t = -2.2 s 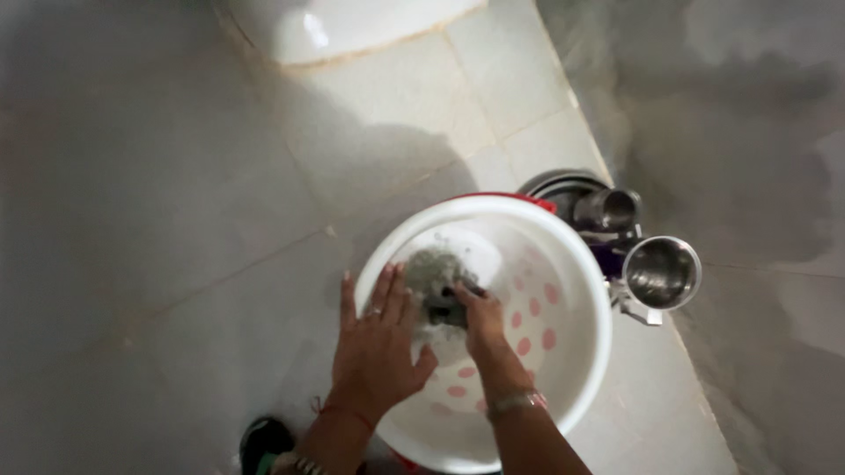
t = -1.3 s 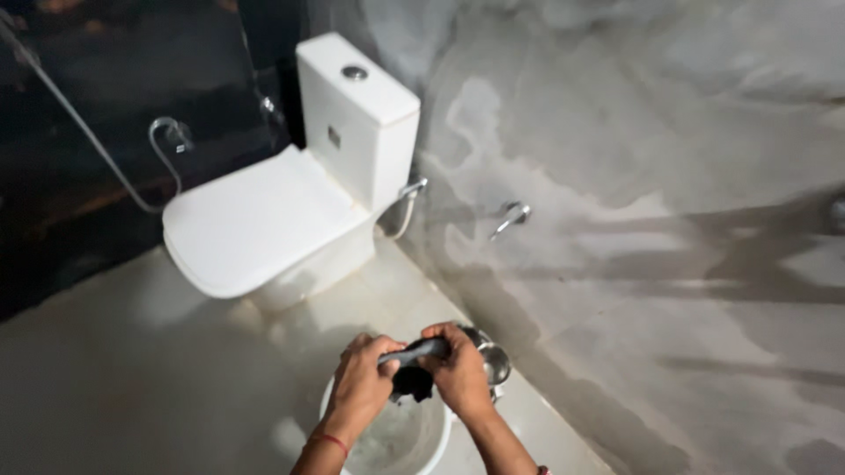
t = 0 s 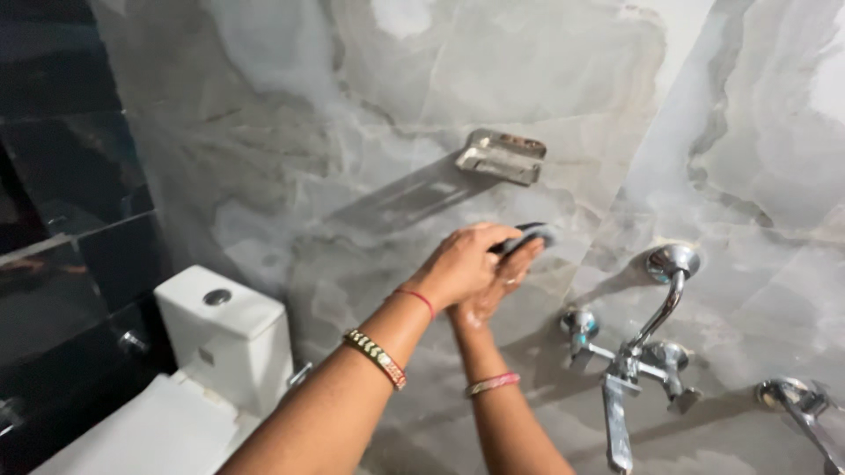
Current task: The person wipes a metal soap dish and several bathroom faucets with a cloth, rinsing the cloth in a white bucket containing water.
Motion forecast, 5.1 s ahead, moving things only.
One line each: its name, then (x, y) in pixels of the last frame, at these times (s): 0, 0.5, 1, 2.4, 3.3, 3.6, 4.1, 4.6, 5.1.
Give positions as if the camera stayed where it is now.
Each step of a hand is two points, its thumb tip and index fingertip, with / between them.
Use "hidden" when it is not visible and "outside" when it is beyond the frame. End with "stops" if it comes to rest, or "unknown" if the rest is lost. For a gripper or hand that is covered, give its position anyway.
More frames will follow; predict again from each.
dark gray cloth: (522, 239) (552, 232) (442, 228) (695, 227) (523, 175) (529, 200) (516, 192) (492, 192) (495, 192)
left hand: (494, 258)/(515, 238) (413, 219)/(418, 186) (438, 168)/(454, 135) (431, 179)/(450, 147) (449, 210)/(459, 162) (478, 213)/(496, 148) (483, 162)/(497, 123) (479, 160)/(489, 116) (475, 170)/(481, 122)
right hand: (473, 249)/(522, 242) (535, 233)/(583, 223) (420, 233)/(436, 212) (687, 212)/(745, 221) (533, 186)/(529, 173) (533, 198)/(545, 183) (506, 194)/(524, 182) (482, 194)/(494, 183) (489, 195)/(493, 181)

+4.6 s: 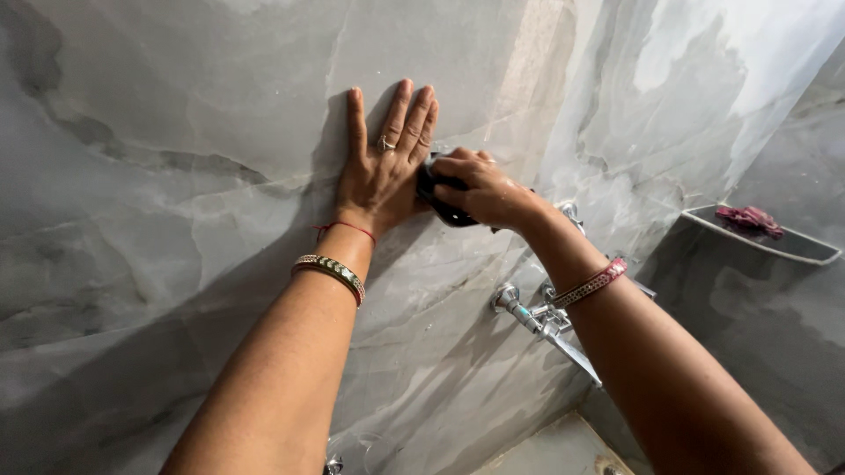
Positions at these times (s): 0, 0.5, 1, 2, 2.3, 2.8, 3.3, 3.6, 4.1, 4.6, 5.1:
dark gray cloth: (445, 189) (442, 187) (452, 179) (445, 184) (466, 184) (503, 213) (436, 214) (434, 228) (507, 237) (335, 240) (464, 273)
left hand: (427, 156)/(434, 97) (435, 170)/(425, 106) (411, 154)/(423, 102) (401, 209)/(419, 133) (337, 177)/(373, 123) (358, 191)/(391, 133) (356, 185)/(386, 129) (352, 189)/(382, 131) (351, 188)/(380, 133) (358, 172)/(389, 121) (366, 168)/(392, 120)
right hand: (441, 195)/(433, 176) (436, 192)/(431, 174) (445, 170)/(443, 155) (447, 191)/(442, 174) (458, 179)/(457, 186) (484, 193)/(487, 189) (412, 231)/(427, 214) (446, 222)/(455, 210) (543, 207)/(546, 213) (296, 262)/(309, 232) (457, 252)/(482, 243)

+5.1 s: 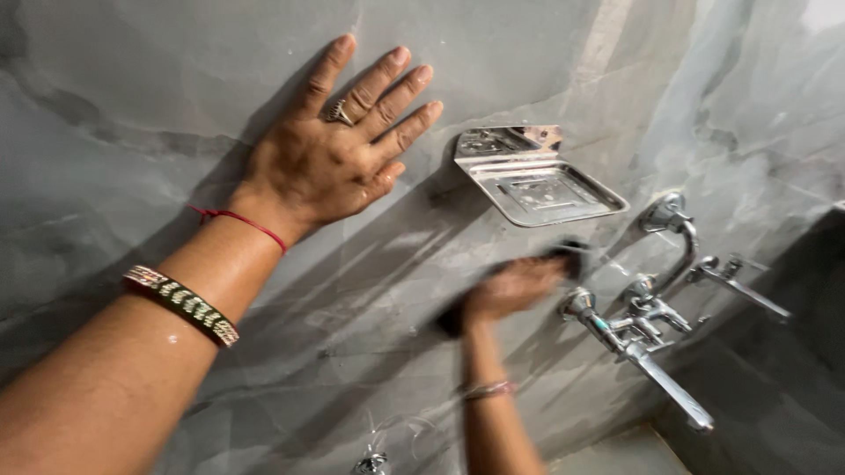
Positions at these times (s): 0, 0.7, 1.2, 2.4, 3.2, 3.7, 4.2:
dark gray cloth: (522, 277) (697, 48) outside outside (172, 286) (452, 272) (435, 382)
left hand: (402, 162)/(436, 103) (390, 161)/(425, 104) (375, 162)/(412, 108) (216, 283)/(240, 235) (93, 323)/outside (140, 319)/(32, 227) unknown
right hand: (514, 252)/(545, 244) (658, 84)/(694, 38) outside outside (206, 328)/(169, 297) (405, 279)/(438, 263) (450, 372)/(480, 363)

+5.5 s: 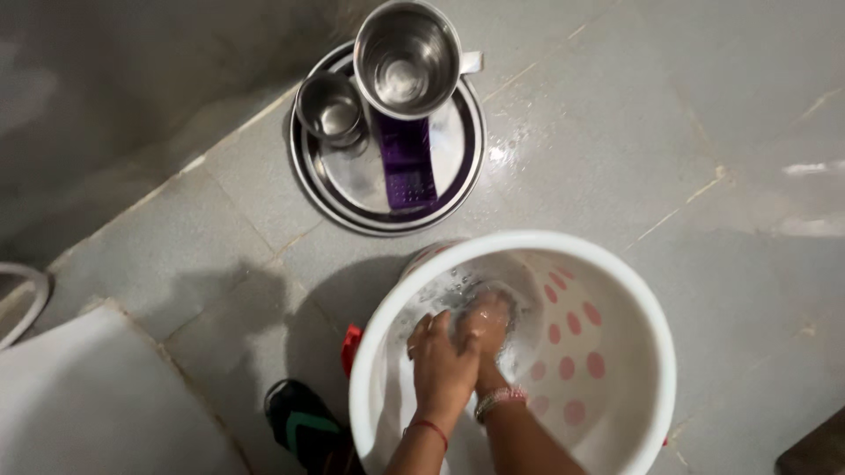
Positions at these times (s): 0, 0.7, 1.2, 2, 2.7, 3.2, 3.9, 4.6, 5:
dark gray cloth: (478, 306) (512, 342) outside hidden hidden hidden hidden hidden hidden
left hand: (476, 336)/(447, 313) (456, 297)/(450, 310) (777, 129)/(678, 155) unknown
right hand: (467, 338)/(471, 328) (550, 389)/(535, 341) (826, 371)/(770, 296) unknown

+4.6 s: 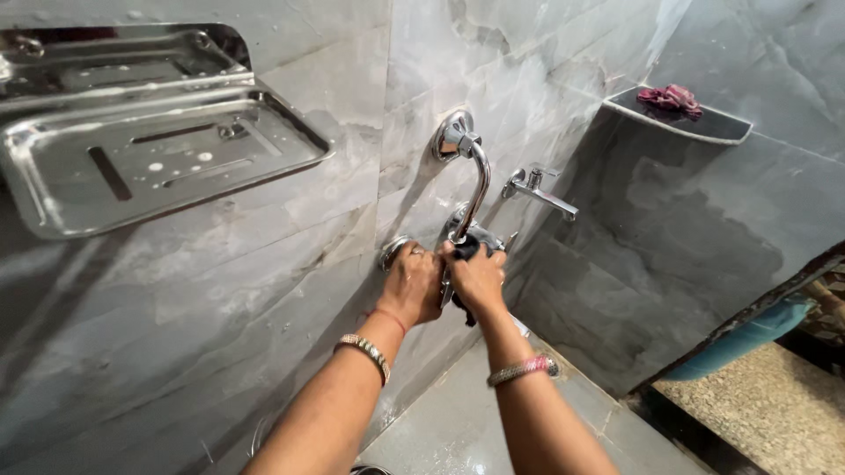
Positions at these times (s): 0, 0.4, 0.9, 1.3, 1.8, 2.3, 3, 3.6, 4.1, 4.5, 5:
dark gray cloth: (469, 253) (477, 271) (465, 306) (474, 310) (474, 315) (450, 287) (455, 285) (461, 300) (501, 331) (523, 273) (431, 270)
left hand: (433, 282)/(439, 253) (423, 288)/(430, 268) (427, 275)/(434, 259) (423, 278)/(431, 263) (421, 273)/(432, 261) (425, 272)/(432, 262) (429, 273)/(434, 261) (417, 270)/(425, 259) (424, 263)/(438, 249) (419, 333)/(425, 287) (403, 255)/(413, 241)
right hand: (448, 248)/(478, 245) (470, 245)/(487, 255) (471, 315)/(473, 288) (484, 326)/(481, 295) (470, 318)/(473, 300) (464, 289)/(465, 282) (469, 290)/(471, 280) (470, 296)/(471, 286) (514, 351)/(513, 314) (527, 295)/(536, 261) (455, 271)/(409, 210)

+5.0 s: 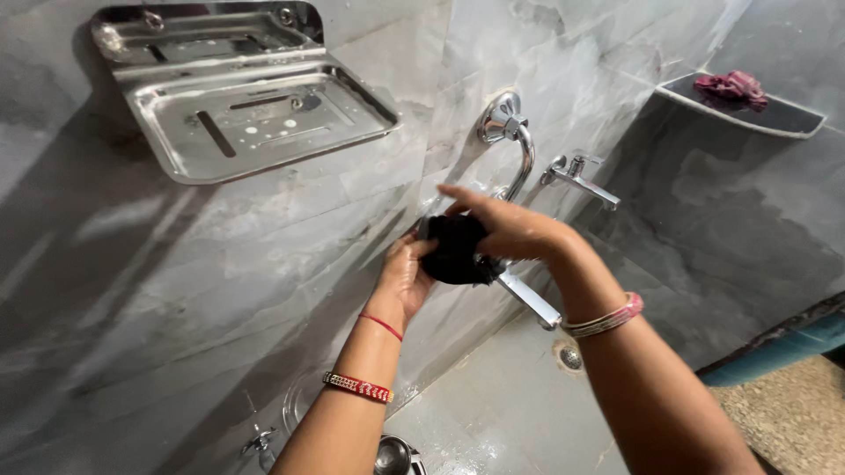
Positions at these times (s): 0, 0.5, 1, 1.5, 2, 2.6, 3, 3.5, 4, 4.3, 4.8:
dark gray cloth: (456, 248) (452, 247) (453, 280) (447, 289) (448, 289) (480, 191) (487, 256) (527, 244) (501, 221) (485, 254) (478, 266)
left hand: (429, 231)/(440, 218) (394, 259)/(410, 224) (431, 321)/(425, 314) (427, 333)/(420, 325) (430, 343)/(424, 336) (414, 198)/(402, 184) (444, 287)/(443, 286) (508, 265)/(489, 271) (531, 261)/(510, 238) (497, 296)/(489, 299) (488, 301)/(480, 300)
right hand: (479, 250)/(438, 186) (504, 232)/(493, 224) (467, 289)/(470, 287) (467, 282)/(469, 277) (470, 280)/(475, 268) (537, 253)/(526, 258) (575, 271)/(561, 277) (592, 226)/(580, 233) (523, 227)/(520, 229) (509, 230)/(507, 223) (501, 242)/(500, 236)

